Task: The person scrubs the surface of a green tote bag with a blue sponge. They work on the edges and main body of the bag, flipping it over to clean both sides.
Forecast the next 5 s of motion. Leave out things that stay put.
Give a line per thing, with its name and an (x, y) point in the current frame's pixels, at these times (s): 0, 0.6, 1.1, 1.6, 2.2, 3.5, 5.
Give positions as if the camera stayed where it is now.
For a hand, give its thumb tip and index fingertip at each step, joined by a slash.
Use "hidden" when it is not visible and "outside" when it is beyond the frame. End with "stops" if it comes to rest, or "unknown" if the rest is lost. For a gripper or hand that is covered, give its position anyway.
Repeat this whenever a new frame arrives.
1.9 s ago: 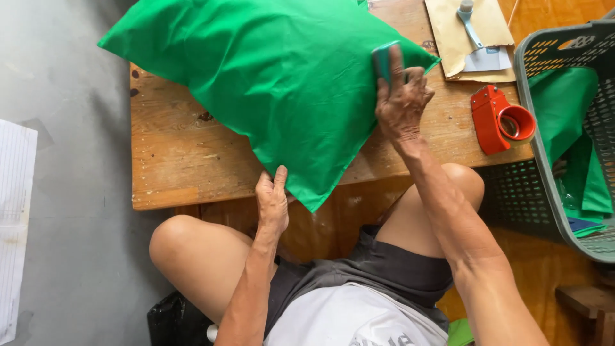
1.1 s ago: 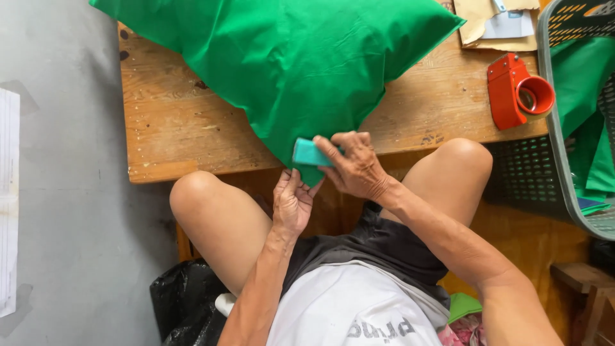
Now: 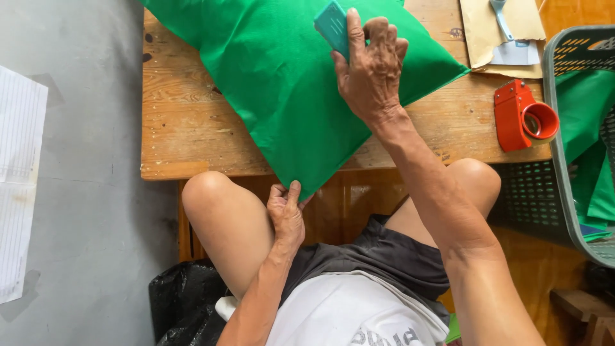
green tote bag: (293, 60) (302, 61) (298, 55) (294, 56) (305, 53) (305, 56) (297, 55)
teal scrubbing sponge: (337, 31) (299, 154) (444, 110) (452, 82) (432, 102) (363, 108) (410, 67)
left hand: (295, 183)/(291, 192) (298, 184)/(292, 183) (273, 173)/(271, 177) (292, 138)/(271, 140) (254, 116)/(240, 119) (313, 150)/(312, 145) (318, 153)/(321, 149)
right hand: (334, 50)/(356, 9) (304, 169)/(299, 137) (444, 111)/(447, 106) (443, 75)/(456, 76) (420, 96)/(438, 97) (350, 124)/(378, 93) (399, 73)/(417, 41)

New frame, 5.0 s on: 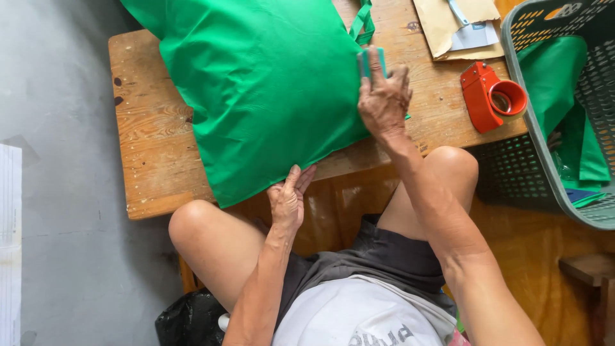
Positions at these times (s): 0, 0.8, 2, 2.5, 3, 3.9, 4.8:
teal scrubbing sponge: (372, 69) (383, 86) (337, 129) (356, 116) (317, 131) (243, 176) (343, 149)
left hand: (298, 166)/(301, 162) (317, 151)/(311, 141) (331, 142)/(332, 148) (330, 139)/(334, 140) (285, 158)/(302, 159) (286, 173)/(298, 176) (256, 155)/(223, 153)
right hand: (363, 77)/(373, 45) (376, 97)/(394, 65) (329, 145)/(336, 118) (348, 130)/(358, 102) (312, 153)/(323, 121) (256, 181)/(225, 186) (337, 156)/(352, 127)

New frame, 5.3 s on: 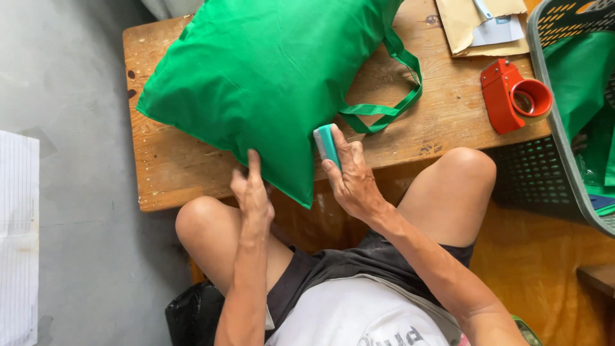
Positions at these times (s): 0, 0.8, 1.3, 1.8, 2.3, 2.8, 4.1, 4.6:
green tote bag: (269, 72) (271, 76) (272, 73) (267, 71) (271, 65) (274, 60) (290, 55) (289, 52)
teal scrubbing sponge: (328, 148) (292, 192) (294, 175) (295, 133) (387, 27) (395, 29) outside outside
left hand: (252, 149)/(251, 158) (286, 196)/(285, 205) (287, 181)/(277, 184) (276, 186)/(273, 184) (268, 187)/(260, 201) (262, 175)/(250, 180) (283, 132)/(237, 88) (282, 136)/(235, 95)
right hand: (327, 164)/(333, 129) (301, 202)/(284, 192) (299, 187)/(283, 179) (298, 151)/(290, 136) (375, 39)/(409, 2) (380, 40)/(414, 18) outside outside

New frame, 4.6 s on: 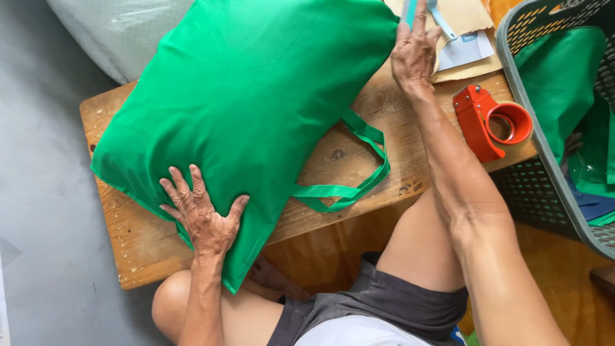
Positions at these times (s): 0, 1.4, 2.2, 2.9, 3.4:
green tote bag: (242, 111) (240, 113) (231, 121) (243, 117) (224, 128)
teal scrubbing sponge: (410, 12) (273, 116) (378, 14) (196, 180) (222, 211)
left hand: (249, 197)/(191, 167) (231, 196)/(188, 163) (238, 197)/(193, 169) (135, 221)/(149, 195) (178, 216)/(189, 212)
right hand: (403, 19)/outside (277, 134)/(282, 94) (379, 23)/(377, 7) (207, 195)/(189, 167) (237, 224)/(221, 195)

